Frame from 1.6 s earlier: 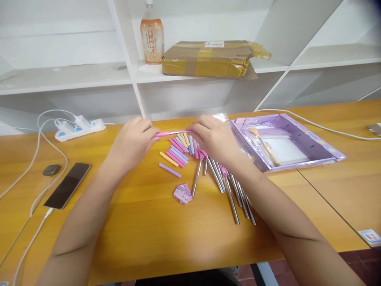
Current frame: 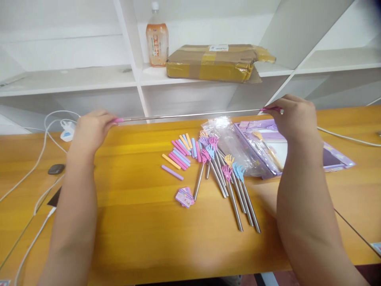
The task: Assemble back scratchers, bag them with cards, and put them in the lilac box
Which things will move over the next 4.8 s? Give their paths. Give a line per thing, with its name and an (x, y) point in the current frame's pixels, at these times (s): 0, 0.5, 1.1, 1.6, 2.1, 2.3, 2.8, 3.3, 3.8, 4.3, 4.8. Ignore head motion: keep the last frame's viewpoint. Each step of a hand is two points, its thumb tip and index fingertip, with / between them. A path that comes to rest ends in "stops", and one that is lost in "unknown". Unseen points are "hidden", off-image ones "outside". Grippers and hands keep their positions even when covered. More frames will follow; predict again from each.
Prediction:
pink telescopic back scratcher: (190, 115) (185, 122) (178, 138) (180, 136) (180, 112) (184, 112) (194, 114) (192, 114) (179, 133) (178, 136) (177, 137)
left hand: (116, 120)/(118, 120) (148, 133)/(150, 134) (164, 141)/(163, 142) (164, 139)/(163, 140) (104, 118)/(100, 122) (110, 119)/(107, 122) (117, 121)/(116, 120) (117, 121)/(117, 120) (165, 139)/(169, 138) (167, 141)/(166, 142) (165, 139)/(163, 141)
right hand: (265, 109)/(262, 110) (224, 115)/(221, 120) (193, 136)/(191, 141) (195, 132)/(195, 138) (261, 102)/(258, 105) (267, 104)/(263, 107) (269, 108)/(268, 106) (267, 106)/(265, 107) (195, 130)/(193, 135) (191, 133)/(192, 141) (191, 134)/(192, 140)

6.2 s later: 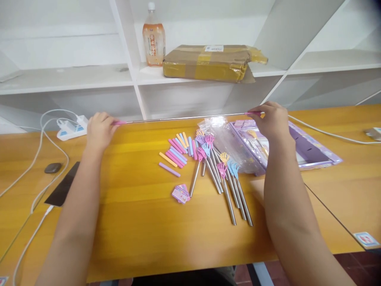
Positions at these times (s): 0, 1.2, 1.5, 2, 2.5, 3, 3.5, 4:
pink telescopic back scratcher: (182, 118) (190, 119) (181, 129) (176, 133) (172, 131) (172, 129) (187, 135) (183, 131)
clear plastic bag: hidden hidden hidden hidden (228, 143) (230, 143) (172, 116) (165, 124)
left hand: (120, 124)/(119, 123) (134, 126)/(134, 127) (158, 134)/(155, 138) (167, 135)/(165, 138) (164, 138)/(163, 140) (163, 137)/(164, 134) (188, 133)/(184, 150) (187, 145)/(182, 150)
right hand: (251, 114)/(248, 114) (250, 111)/(246, 112) (211, 119)/(209, 124) (189, 129)/(186, 137) (222, 139)/(231, 132) (235, 136)/(237, 133) (185, 136)/(178, 132) (178, 135)/(180, 140)

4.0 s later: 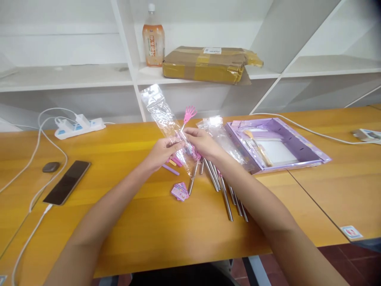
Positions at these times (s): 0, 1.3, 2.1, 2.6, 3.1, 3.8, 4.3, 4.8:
pink telescopic back scratcher: (182, 130) (179, 137) (155, 125) (151, 123) (161, 123) (163, 125) (165, 130) (170, 128)
clear plastic bag: (166, 124) (131, 110) (148, 121) (147, 121) (156, 117) (155, 118) (161, 123) (166, 121)
left hand: (186, 144)/(182, 149) (167, 123)/(164, 124) (177, 131)/(174, 133) (168, 123)/(171, 130) (181, 138)/(182, 142) (187, 156)/(185, 149) (183, 156)/(181, 154) (180, 153)/(180, 146)
right hand: (178, 135)/(179, 139) (182, 144)/(188, 143) (180, 144)/(186, 137) (192, 150)/(192, 140) (180, 148)/(184, 147) (180, 150)/(182, 146) (180, 152)/(186, 148) (178, 148)/(185, 146)

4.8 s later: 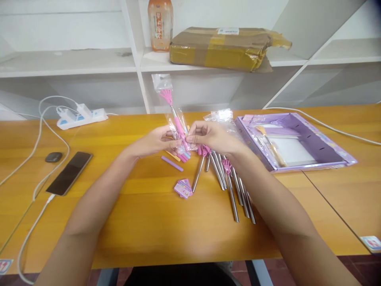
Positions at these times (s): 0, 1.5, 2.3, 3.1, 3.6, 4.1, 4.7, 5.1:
pink telescopic back scratcher: (176, 119) (160, 172) (165, 175) (169, 177) stops
clear plastic bag: (171, 111) (160, 166) (165, 170) (170, 171) stops
pink and purple printed card: (183, 188) (184, 188) (183, 143) (186, 125) (182, 130) (185, 131) (185, 137) (183, 139)
left hand: (186, 147)/(185, 140) (162, 121)/(160, 126) (172, 130)/(168, 127) (183, 145)/(186, 135) (181, 137)/(183, 135) (182, 141)/(190, 123) (183, 147)/(192, 133) (183, 148)/(192, 132)
right hand: (184, 142)/(191, 140) (188, 190)/(182, 179) (183, 144)/(185, 141) (184, 126)/(192, 125) (185, 127)/(190, 124) (191, 121)/(193, 122) (191, 121)/(195, 119) (192, 118)/(195, 118)

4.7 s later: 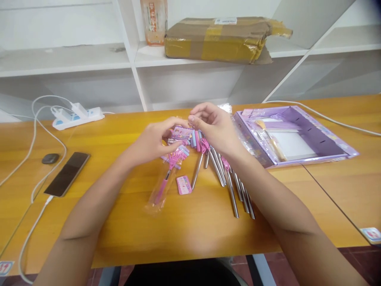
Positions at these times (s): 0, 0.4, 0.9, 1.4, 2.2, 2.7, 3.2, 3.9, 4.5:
pink telescopic back scratcher: (167, 176) (167, 175) (166, 173) (165, 173) (175, 146) (300, 104) (269, 142) hidden hidden
clear plastic bag: (168, 172) (167, 171) (167, 169) (166, 168) (174, 143) (303, 93) (266, 138) hidden hidden
pink and purple printed card: (182, 134) (180, 136) (177, 132) (176, 133) (182, 105) (320, 49) (251, 123) (251, 109) (251, 109)
left hand: (180, 144)/(189, 130) (180, 145)/(188, 128) (180, 142)/(180, 118) (175, 136)/(177, 125) (151, 105)/(154, 112) (140, 125)/(142, 125) (142, 129)/(144, 128) (157, 140)/(159, 138) (167, 163)/(167, 158)
right hand: (187, 117)/(192, 115) (188, 114)/(192, 114) (175, 133)/(182, 132) (172, 138)/(181, 140) (171, 151)/(174, 150) (298, 104)/(288, 110) (259, 134)/(260, 135) (225, 132)/(226, 136) (231, 144)/(232, 146)

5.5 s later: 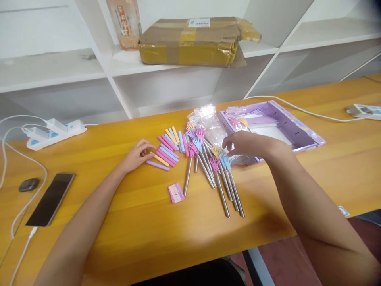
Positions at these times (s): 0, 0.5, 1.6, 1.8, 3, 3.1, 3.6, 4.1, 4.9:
yellow telescopic back scratcher: (223, 172) (219, 164) (217, 159) (220, 151) (193, 121) (193, 121) (193, 121) (188, 124) (181, 127)
yellow handle sleeve: (160, 159) (158, 158) (146, 153) (149, 151) (154, 154) (154, 154) (151, 152) (145, 148) (141, 150)
left hand: (155, 154)/(156, 150) (153, 155)/(152, 150) (157, 144)/(157, 148) (159, 148)/(159, 155) (161, 153)/(165, 141) (161, 153)/(164, 141) (157, 151)/(162, 141) (149, 148)/(152, 142) (145, 150)/(150, 144)
right hand: (229, 154)/(227, 152) (218, 145)/(215, 144) (210, 135)/(208, 137) (219, 126)/(218, 128) (219, 94)/(209, 101) (220, 93)/(209, 100) (220, 96)/(210, 101) (212, 107)/(212, 105) (204, 112)/(203, 111)

